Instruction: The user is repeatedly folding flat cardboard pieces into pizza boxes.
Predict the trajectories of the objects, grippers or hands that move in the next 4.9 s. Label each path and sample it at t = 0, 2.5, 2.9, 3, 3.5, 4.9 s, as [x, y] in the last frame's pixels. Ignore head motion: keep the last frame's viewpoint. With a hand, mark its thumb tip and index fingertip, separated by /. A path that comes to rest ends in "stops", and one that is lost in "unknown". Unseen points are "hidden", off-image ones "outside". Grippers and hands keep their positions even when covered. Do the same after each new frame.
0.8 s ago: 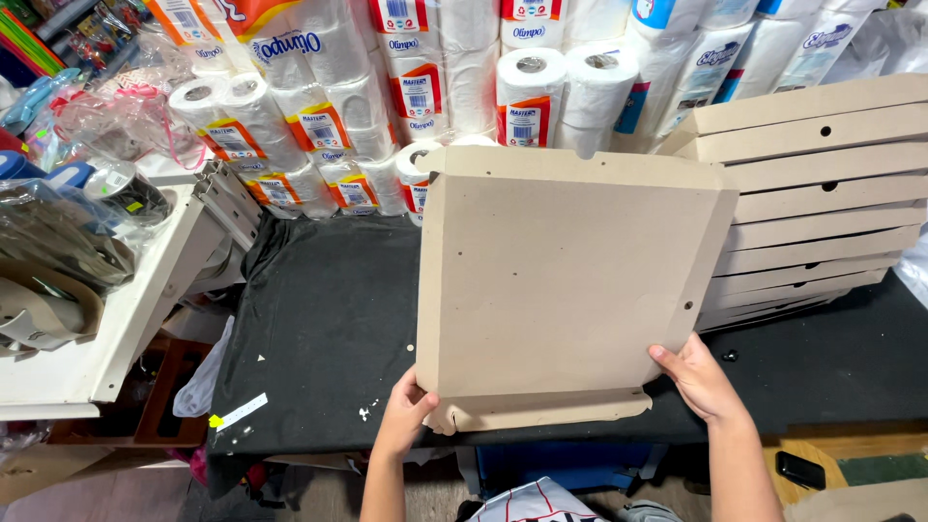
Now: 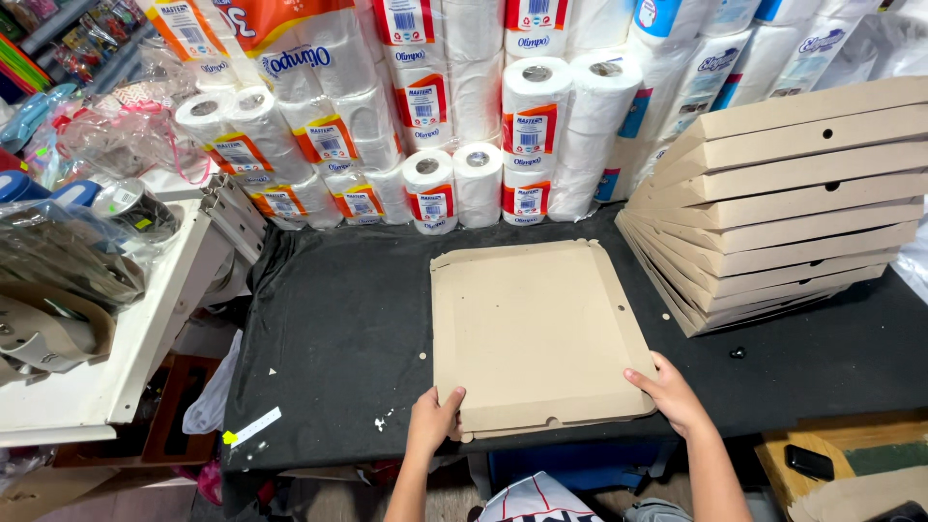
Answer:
brown cardboard pizza box piece: [536, 334] [615, 339] stops
brown cardboard pizza box piece: [805, 107] [805, 107] [805, 107] [805, 107] [795, 125] [650, 250]

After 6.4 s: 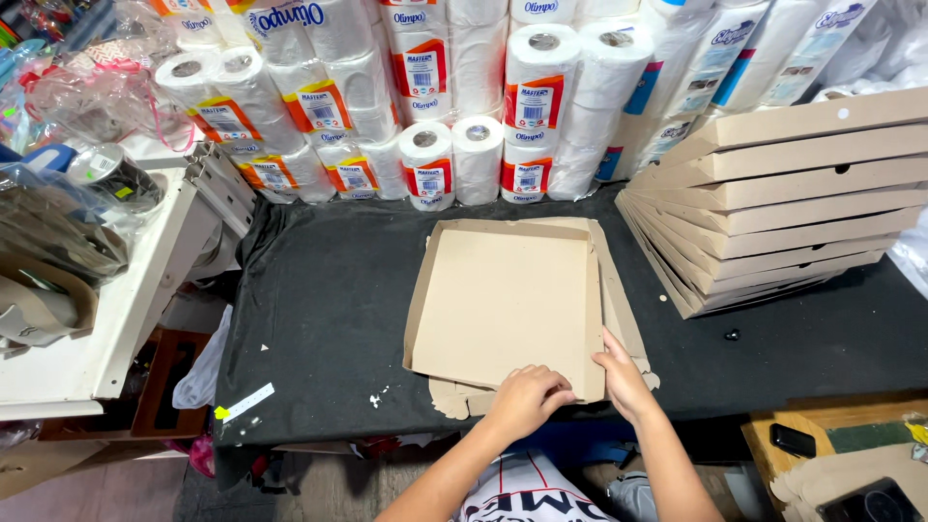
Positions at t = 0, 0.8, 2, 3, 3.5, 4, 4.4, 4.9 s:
brown cardboard pizza box piece: [508, 307] [528, 308] [540, 314] [526, 306] [538, 309] [540, 315] [549, 323] [530, 312]
left hand: [570, 393]/[565, 394] [476, 410]/[484, 410] [479, 394]/[482, 382] [482, 406]/[484, 400] [505, 409]/[518, 412] [523, 413]/[518, 399] [461, 392]/[478, 380] [484, 414]/[498, 409]
right hand: [591, 351]/[588, 320] [623, 295]/[617, 283] [611, 369]/[606, 366] [598, 334]/[599, 317] [531, 406]/[528, 404] [548, 427]/[552, 413] [615, 394]/[618, 406] [618, 357]/[620, 336]

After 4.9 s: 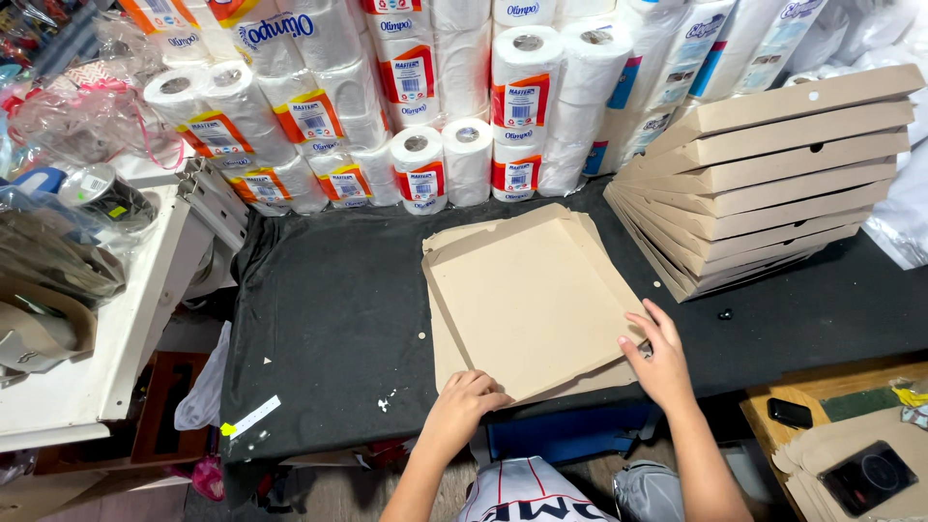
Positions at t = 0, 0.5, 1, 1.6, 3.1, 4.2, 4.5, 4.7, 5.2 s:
brown cardboard pizza box piece: [534, 302] [536, 306] [538, 311] [574, 306] [523, 289] [529, 306] stops
left hand: [496, 406]/[509, 400] [512, 409]/[520, 412] [520, 410]/[516, 411] [435, 362]/[403, 320] [432, 354]/[431, 357] [458, 346]/[441, 325] [460, 346]/[444, 324] [470, 351]/[451, 325] [559, 385]/[556, 358]
right hand: [622, 339]/[623, 319] [572, 377]/[564, 365] [589, 386]/[584, 384] [657, 351]/[657, 348] [628, 328]/[635, 295] [615, 331]/[632, 311] [620, 334]/[636, 315] [629, 343]/[644, 322] [651, 385]/[661, 368]

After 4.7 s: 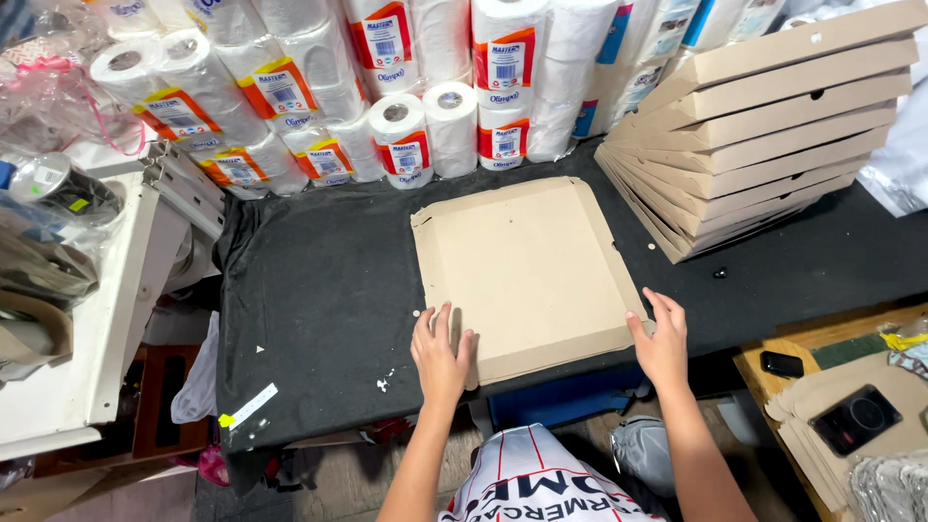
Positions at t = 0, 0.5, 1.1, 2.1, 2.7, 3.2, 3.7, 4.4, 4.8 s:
brown cardboard pizza box piece: [793, 51] [793, 51] [793, 51] [793, 51] [836, 29] [808, 37] outside [556, 180] [509, 265]
left hand: [470, 332]/[449, 305] [563, 361]/[559, 334] [683, 360]/[684, 337] [750, 134]/[738, 96] [723, 83]/[723, 41] [697, 90]/[719, 40] [713, 96]/[749, 41] [578, 306]/[592, 297] [542, 360]/[560, 347]
right hand: [630, 313]/[645, 291] [655, 354]/[664, 337] [715, 375]/[721, 357] [784, 228]/[782, 212] [757, 214]/[755, 197] [732, 229]/[734, 210] [738, 243]/[739, 223] [645, 297]/[625, 249] [569, 325]/[561, 300]

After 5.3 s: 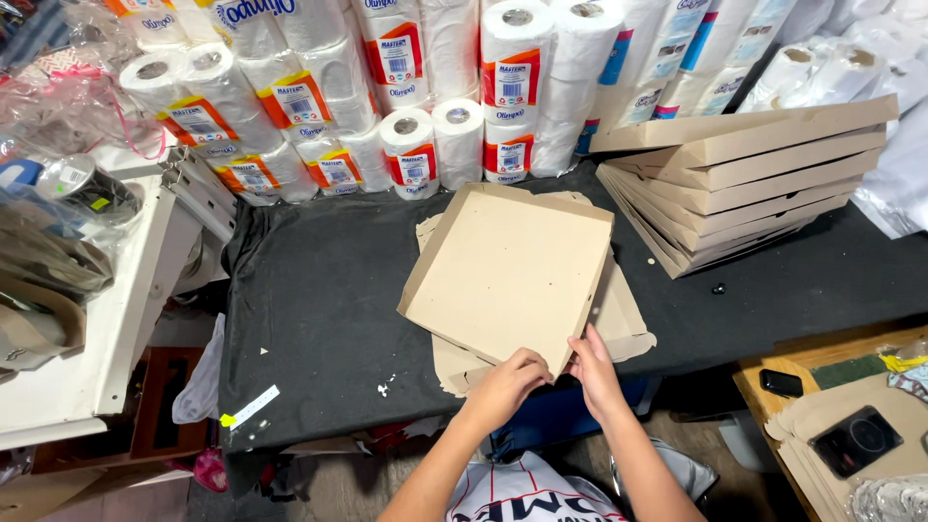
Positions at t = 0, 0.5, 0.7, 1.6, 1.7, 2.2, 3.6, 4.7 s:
brown cardboard pizza box piece: [510, 278] [519, 273] [520, 271] [536, 270] [536, 269] [548, 260] [541, 278] [559, 262]
left hand: [543, 380]/[546, 381] [563, 360]/[556, 359] [565, 352]/[556, 354] [487, 369]/[479, 347] [479, 372]/[474, 356] [526, 355]/[518, 363] [576, 367]/[563, 364] [569, 361]/[564, 362]
right hand: [571, 337]/[568, 317] [588, 326]/[590, 308] [580, 330]/[580, 304] [621, 290]/[614, 277] [624, 288]/[618, 278] [651, 281]/[618, 286] [617, 321]/[600, 304] [592, 336]/[584, 320]

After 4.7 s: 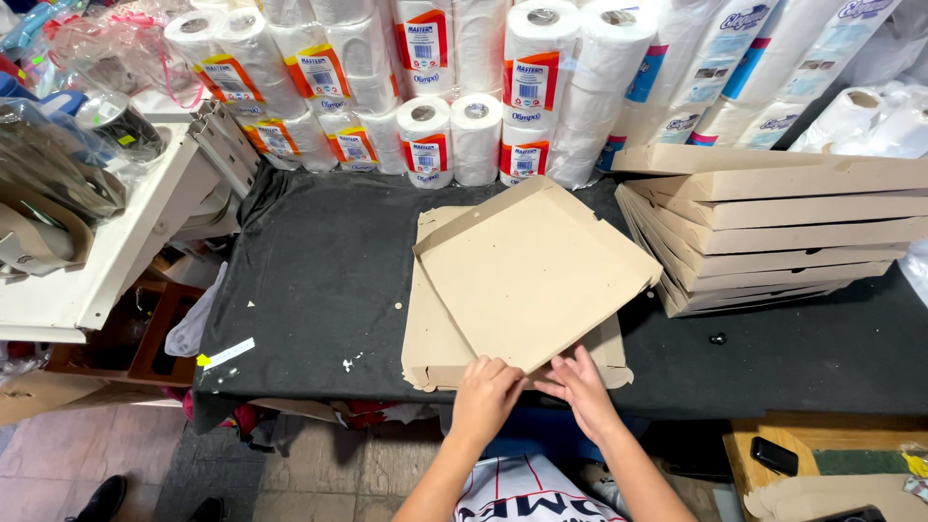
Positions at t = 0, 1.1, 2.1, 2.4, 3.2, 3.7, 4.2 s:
brown cardboard pizza box piece: [534, 276] [522, 291] [526, 301] [518, 298] [516, 296] [517, 301] [533, 299]
left hand: [524, 378]/[520, 378] [535, 389]/[524, 390] [428, 386]/[440, 380] [441, 383]/[442, 380] [455, 381]/[460, 381] [449, 378]/[453, 372] [412, 342]/[425, 327]
right hand: [554, 358]/[554, 341] [586, 356]/[573, 340] [660, 323]/[619, 323] [638, 341]/[638, 332] [478, 401]/[477, 381] [508, 396]/[504, 397] [549, 380]/[538, 381]

